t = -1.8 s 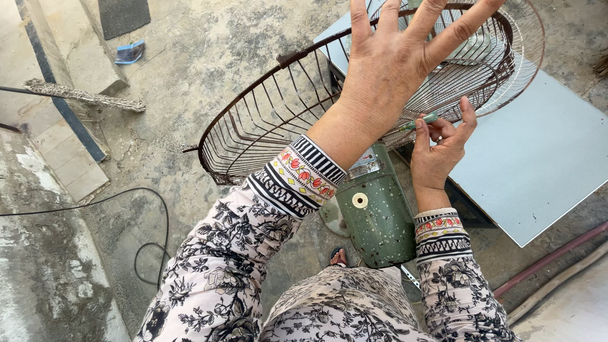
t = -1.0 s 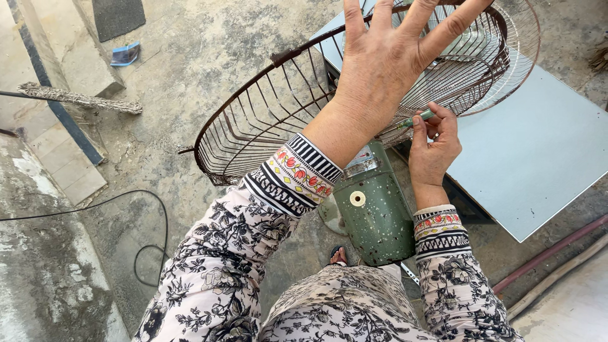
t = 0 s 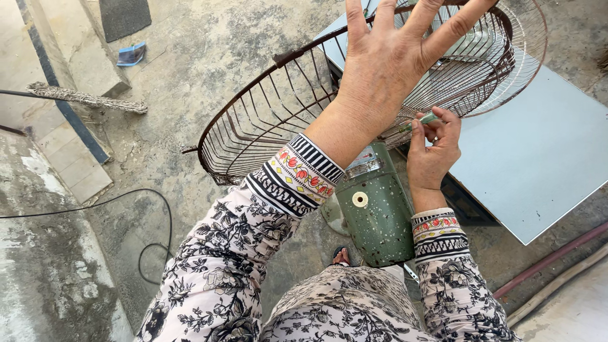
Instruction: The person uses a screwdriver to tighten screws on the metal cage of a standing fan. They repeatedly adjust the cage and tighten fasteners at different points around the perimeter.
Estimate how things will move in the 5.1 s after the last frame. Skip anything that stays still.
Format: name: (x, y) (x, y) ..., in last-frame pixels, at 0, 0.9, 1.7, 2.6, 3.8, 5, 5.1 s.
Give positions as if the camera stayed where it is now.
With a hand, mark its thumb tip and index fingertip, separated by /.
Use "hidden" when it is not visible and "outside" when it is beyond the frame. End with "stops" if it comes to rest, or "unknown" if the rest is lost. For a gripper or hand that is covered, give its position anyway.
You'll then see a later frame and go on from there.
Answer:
left hand: (413, 33)/(471, 18) (410, 34)/(471, 18) (396, 29)/(468, 6) (394, 22)/(464, 6) (386, 25)/outside (392, 26)/(457, 2) (390, 25)/(458, 3)
right hand: (416, 121)/(434, 109) (411, 115)/(447, 107) (413, 117)/(432, 106) (412, 117)/(431, 104) (412, 112)/(428, 109) (413, 112)/(442, 105) (415, 114)/(442, 105)

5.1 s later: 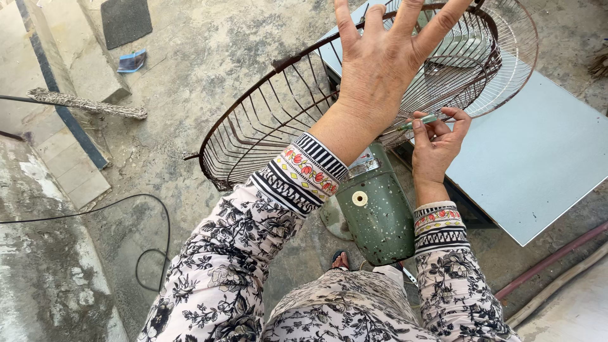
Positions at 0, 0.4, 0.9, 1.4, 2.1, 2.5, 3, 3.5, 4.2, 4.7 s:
left hand: (391, 33)/(454, 12) (394, 33)/(460, 14) (394, 31)/(461, 12) (396, 34)/(462, 11) (398, 31)/(463, 14) (401, 31)/(463, 15) (401, 32)/(466, 14) (399, 33)/(465, 16) stops
right hand: (416, 119)/(443, 111) (412, 115)/(434, 118) (421, 118)/(456, 107) (418, 119)/(445, 109) (416, 115)/(449, 106) (420, 116)/(451, 105) (418, 116)/(448, 104) (419, 123)/(441, 109) (419, 117)/(441, 113) (422, 120)/(436, 113)

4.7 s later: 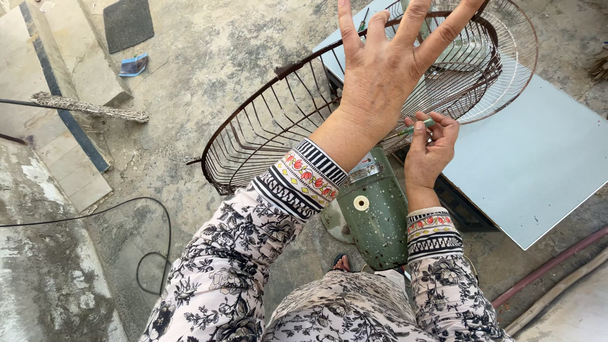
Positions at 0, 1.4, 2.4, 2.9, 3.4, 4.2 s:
left hand: (397, 42)/(463, 23) (403, 35)/(465, 18) (396, 37)/(460, 25) (398, 40)/(462, 22) (409, 48)/(467, 23) (403, 39)/(468, 22)
right hand: (418, 122)/(432, 115) (409, 120)/(430, 116) (413, 120)/(450, 109) (416, 125)/(443, 113) (412, 118)/(433, 116) (414, 118)/(435, 119)

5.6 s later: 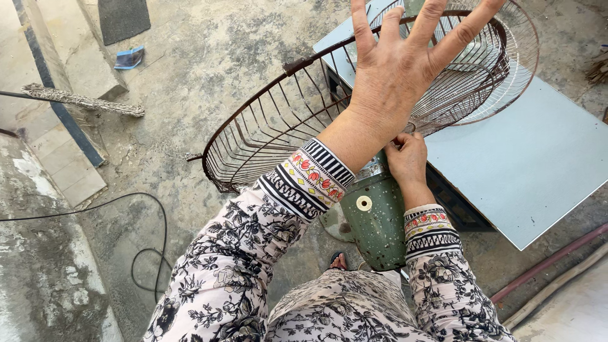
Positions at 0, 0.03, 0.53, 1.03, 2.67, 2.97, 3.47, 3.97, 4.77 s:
green-handled screwdriver: hidden hidden (440, 134) (517, 142) hidden (519, 53) (459, 113) (413, 159) (412, 155)
green standing fan with rusty wire cage: (362, 138) (362, 138) (358, 137) (90, 143) stops
small dark screw: hidden hidden hidden hidden (476, 14) (431, 46) (431, 46) hidden hidden
left hand: (412, 35)/(478, 32) (412, 35)/(478, 32) (428, 60)/(485, 40) (472, 125)/(510, 83) (438, 6)/(435, 1) (410, 37)/outside (384, 113)/(391, 71) (383, 147)/(394, 112) (391, 152)/(405, 118)
right hand: (384, 142)/(390, 145) (384, 143)/(390, 145) (410, 136)/(417, 130) (477, 135)/(485, 132) (481, 34)/(496, 18) (474, 72)/(488, 52) (433, 135)/(437, 97) (413, 163)/(420, 147) (406, 159)/(416, 145)

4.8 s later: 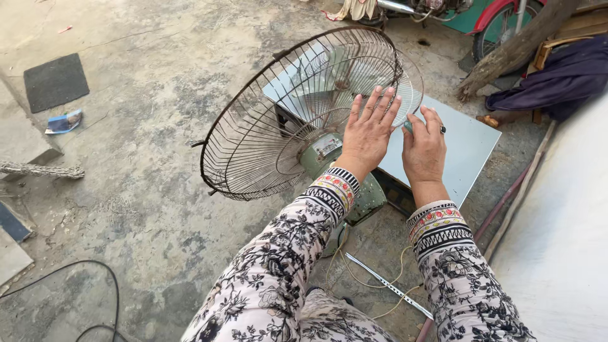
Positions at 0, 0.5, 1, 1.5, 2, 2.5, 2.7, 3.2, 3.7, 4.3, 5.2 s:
green-handled screwdriver: (409, 124) (417, 121) (407, 137) (395, 152) (378, 169) (366, 170) (366, 169) (365, 169) (364, 169) (360, 176) hidden
green standing fan with rusty wire cage: (318, 145) (318, 145) (388, 141) (394, 138) (378, 115) (354, 101) (349, 98) (361, 102) (352, 96) (349, 86) (349, 87)
left hand: (392, 127)/(397, 97) (359, 118)/(375, 82) (387, 120)/(405, 76) (374, 116)/(396, 73) (385, 125)/(402, 77) (372, 129)/(401, 86) (366, 119)/(403, 88) (362, 128)/(405, 96) (364, 125)/(403, 94) (370, 119)/(400, 93) (367, 113)/(396, 90)
right hand: (405, 129)/(410, 116) (412, 123)/(418, 110) (397, 138)/(405, 124) (387, 155)/(391, 145) (375, 171)/(378, 160) (364, 179)/(363, 166) (361, 178)/(362, 168) (357, 173)/(358, 169) (362, 168)/(367, 162) (357, 166)/(362, 166) (365, 170)/(362, 165)

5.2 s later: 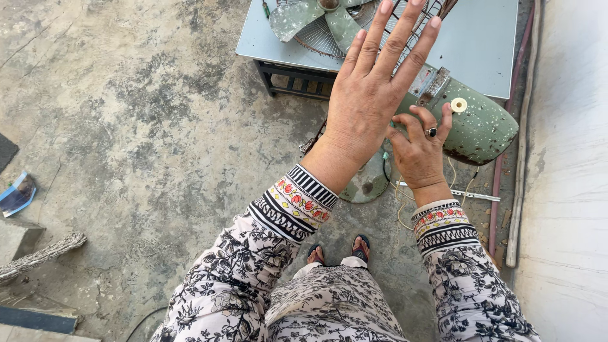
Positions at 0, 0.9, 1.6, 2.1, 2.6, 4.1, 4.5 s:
left hand: (386, 75)/(429, 37) (395, 76)/(435, 36) (406, 83)/(438, 36) (403, 85)/(439, 37) (402, 93)/(433, 42) (385, 131)/(388, 104) (389, 129)/(390, 103)
right hand: (393, 135)/(388, 133) (385, 131)/(393, 127) (387, 128)/(388, 129) (387, 123)/(390, 118) (385, 123)/(389, 122) (385, 112)/(387, 106) (384, 114)/(386, 105)

